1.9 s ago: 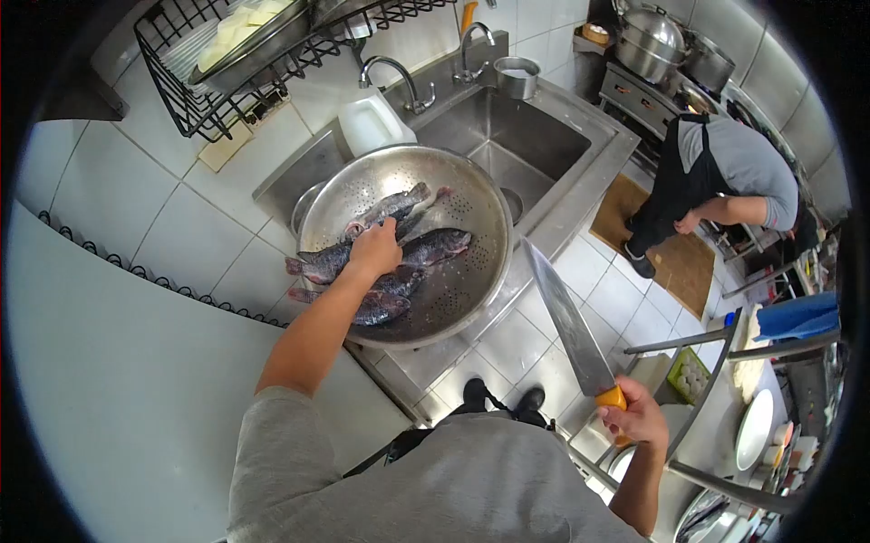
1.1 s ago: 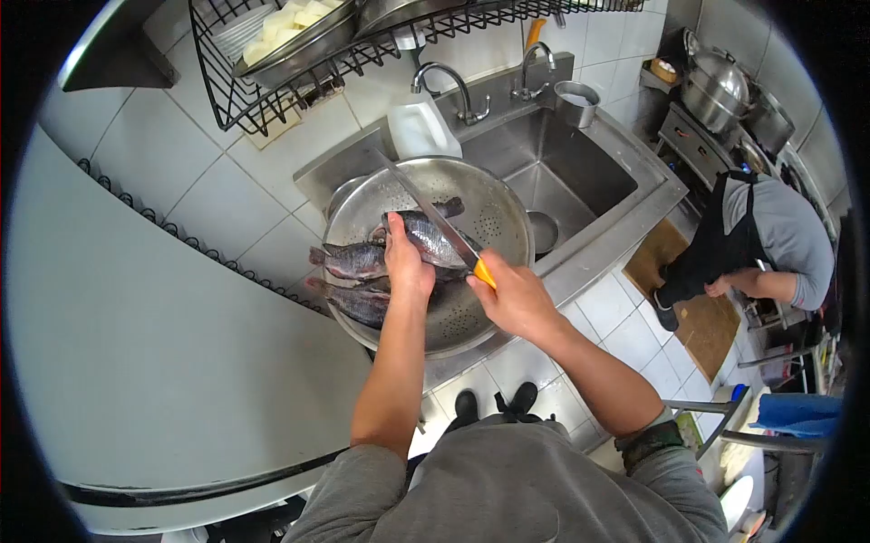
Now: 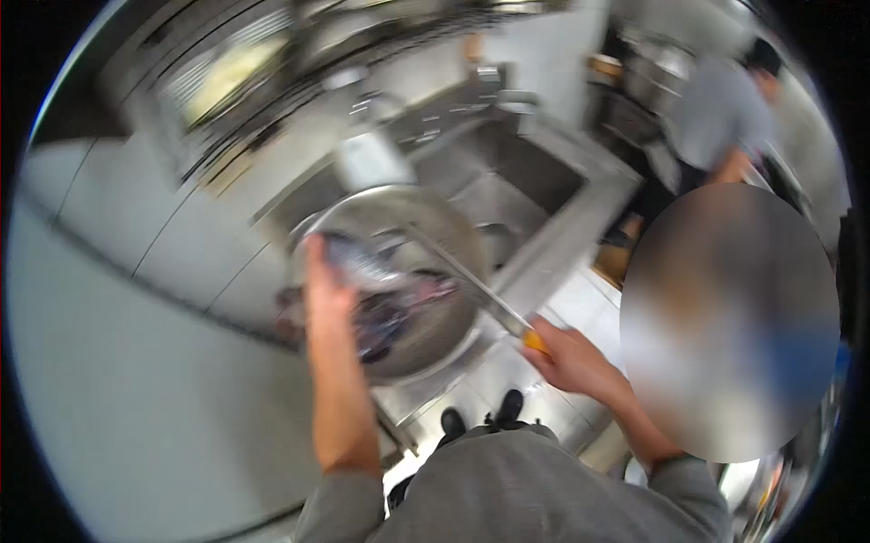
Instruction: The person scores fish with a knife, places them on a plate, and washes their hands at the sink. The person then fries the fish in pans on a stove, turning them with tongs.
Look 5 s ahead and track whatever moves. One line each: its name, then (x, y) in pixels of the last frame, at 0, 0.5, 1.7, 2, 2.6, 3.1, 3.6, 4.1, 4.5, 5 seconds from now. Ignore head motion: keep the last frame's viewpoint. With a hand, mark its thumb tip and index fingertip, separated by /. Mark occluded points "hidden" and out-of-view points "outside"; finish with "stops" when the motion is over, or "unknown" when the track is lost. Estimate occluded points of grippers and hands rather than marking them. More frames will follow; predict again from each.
large knife with orange handle: (483, 292) (439, 293) (377, 254) (378, 262) (403, 286) (548, 324) (641, 536) outside outside (606, 503)
dark whole tilapia: (359, 259) (375, 272) (382, 271) (384, 278) (389, 273) (430, 277) (637, 504) outside outside hidden
left hand: (314, 236)/(335, 233) (322, 247)/(356, 242) (338, 239)/(367, 224) (339, 244)/(367, 234) (341, 244)/(370, 236) (383, 234)/(426, 222) (650, 466)/(653, 478) (709, 537)/outside outside (484, 329)/(477, 310)
right hand: (519, 355)/(525, 335) (479, 348)/(484, 331) (421, 308)/(432, 292) (425, 316)/(438, 301) (452, 343)/(462, 325) (561, 421)/(576, 408) outside outside outside outside

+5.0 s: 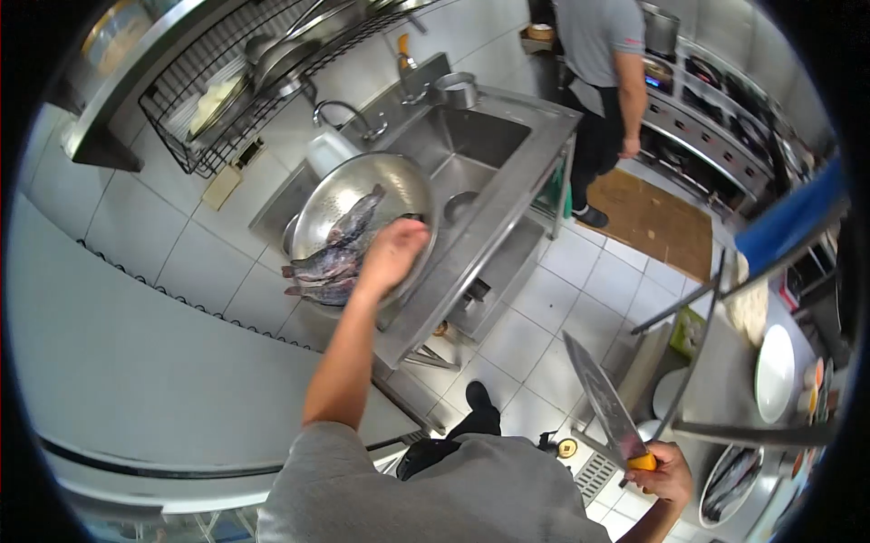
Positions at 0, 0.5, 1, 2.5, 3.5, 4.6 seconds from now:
large knife with orange handle: (606, 405) (469, 239) (352, 199) (332, 220) (397, 228) (329, 197)
dark whole tilapia: (355, 220) (359, 217) (333, 229) (331, 238) (353, 233) (334, 221)
left hand: (424, 239)/(419, 229) (348, 241)/(336, 233) (302, 207)/(307, 204) (295, 217)/(307, 207) (308, 223)/(328, 210) (306, 210)/(323, 196)
right hand: (623, 481)/(632, 466) (509, 299)/(519, 285) (392, 223)/(398, 211) (373, 240)/(381, 225) (427, 245)/(435, 234) (364, 222)/(374, 211)

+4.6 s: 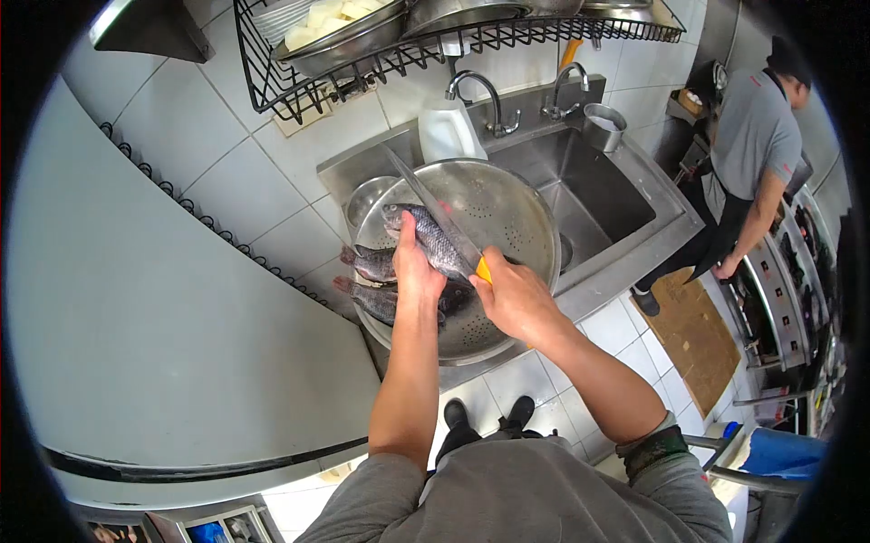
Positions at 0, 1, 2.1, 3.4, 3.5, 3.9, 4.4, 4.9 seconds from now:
large knife with orange handle: (444, 221) (545, 348) outside (547, 356) (552, 328) (516, 249) (499, 253) (444, 218)
dark whole tilapia: (432, 240) (455, 244) outside hidden hidden hidden hidden hidden
dark whole tilapia: (377, 263) hidden hidden (394, 258) (399, 253) (422, 225) (448, 244) (439, 242)
left hand: (404, 212)/(431, 202) (424, 203)/(450, 200) outside (415, 269)/(419, 248) (418, 258)/(416, 237) (401, 201)/(410, 195) (412, 210)/(433, 211) (404, 211)/(428, 204)
right hand: (477, 279)/(493, 270) (547, 434)/(566, 423) outside (565, 442)/(578, 427) (571, 412)/(583, 400) (549, 312)/(557, 294) (535, 306)/(544, 290) (483, 272)/(495, 261)

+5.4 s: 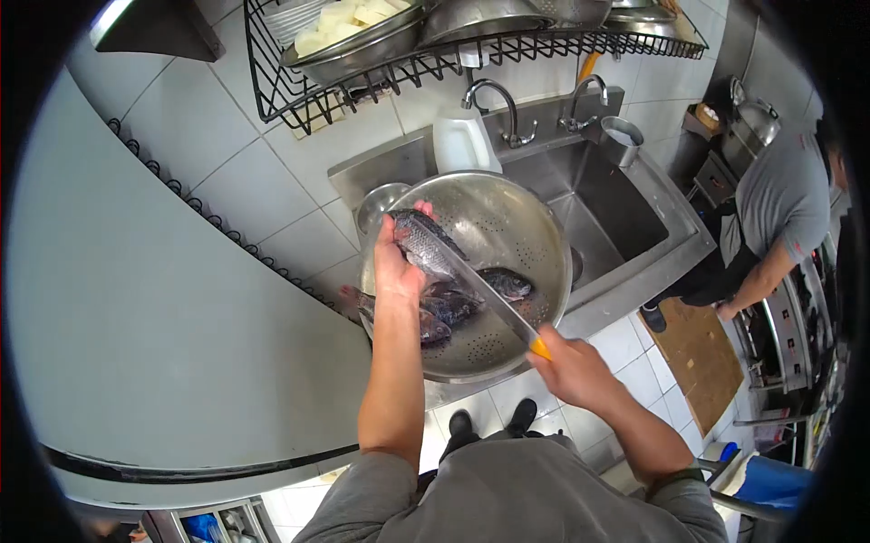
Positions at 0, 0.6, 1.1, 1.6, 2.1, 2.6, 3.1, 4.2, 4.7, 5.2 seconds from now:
large knife with orange handle: (487, 296) (496, 302) (453, 252) (452, 262) (523, 315) outside outside outside (572, 539) (537, 439)
dark whole tilapia: (427, 246) (428, 246) (445, 269) (438, 271) (439, 253) (603, 503) outside hidden hidden hidden
dark whole tilapia: (495, 284) (495, 284) (495, 284) (495, 284) (495, 284) hidden hidden hidden (492, 305) (503, 282)
left hand: (383, 213)/(415, 205) (390, 225)/(424, 224) (404, 223)/(445, 221) (389, 225)/(432, 222) (395, 206)/(440, 207) (632, 466)/(635, 485) unknown
right hand: (533, 358)/(543, 341) (537, 355)/(549, 338) (499, 310)/(512, 290) (493, 317)/(507, 302) (558, 385)/(572, 367) outside outside outside outside (533, 521)/(543, 515)

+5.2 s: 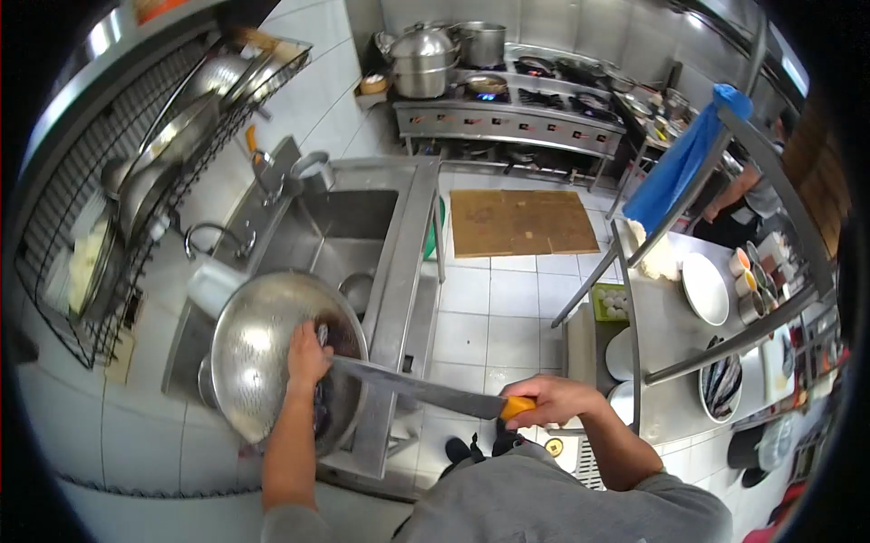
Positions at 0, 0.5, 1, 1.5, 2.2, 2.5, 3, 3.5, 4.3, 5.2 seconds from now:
large knife with orange handle: (428, 391) (345, 319) (252, 350) (252, 358) (318, 326) (314, 357) (258, 347) (260, 362) (515, 341) (717, 488)
dark whole tilapia: (321, 342) (249, 350) (262, 363) (270, 366) (256, 364) (257, 364) (278, 361) (272, 369) (446, 325) (730, 377)
left hand: (326, 349)/(312, 326) (203, 341)/(218, 330) (223, 368)/(236, 349) (224, 371)/(242, 352) (206, 371)/(224, 347) (215, 374)/(239, 349) (230, 360)/(252, 335) (226, 374)/(245, 349) (419, 305)/(442, 298) (739, 371)/(737, 355)
right hand: (507, 428)/(510, 418) (402, 353)/(408, 341) (311, 363)/(313, 347) (311, 368)/(314, 355) (381, 340)/(384, 322) (381, 362)/(378, 344) (317, 361)/(320, 342) (319, 376)/(320, 356) (571, 397)/(574, 376) (705, 534)/(709, 530)

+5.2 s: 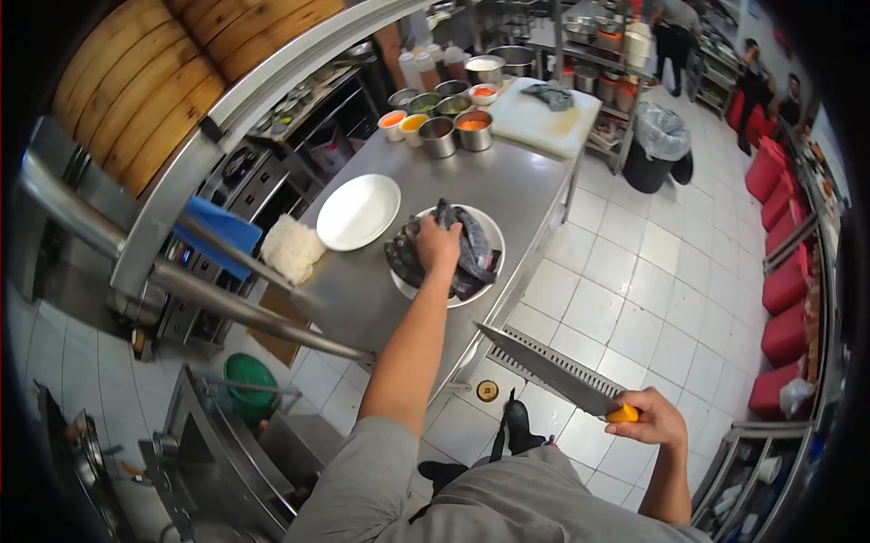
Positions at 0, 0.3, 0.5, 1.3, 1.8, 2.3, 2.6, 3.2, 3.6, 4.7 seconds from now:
large knife with orange handle: (557, 373) (563, 350) (488, 361) (237, 521) outside outside outside outside outside outside
dark whole tilapia: (457, 242) (432, 252) hidden hidden hidden hidden hidden hidden hidden hidden
left hand: (457, 225)/(435, 218) (451, 265)/(433, 249) (387, 373)/(376, 369) outside outside outside outside outside outside outside
right hand: (607, 433)/(615, 417) (601, 417)/(603, 401) (549, 417)/(547, 399) (259, 522)/(254, 513) outside/(221, 542) outside outside (217, 537)/(214, 528) outside/(218, 535) outside

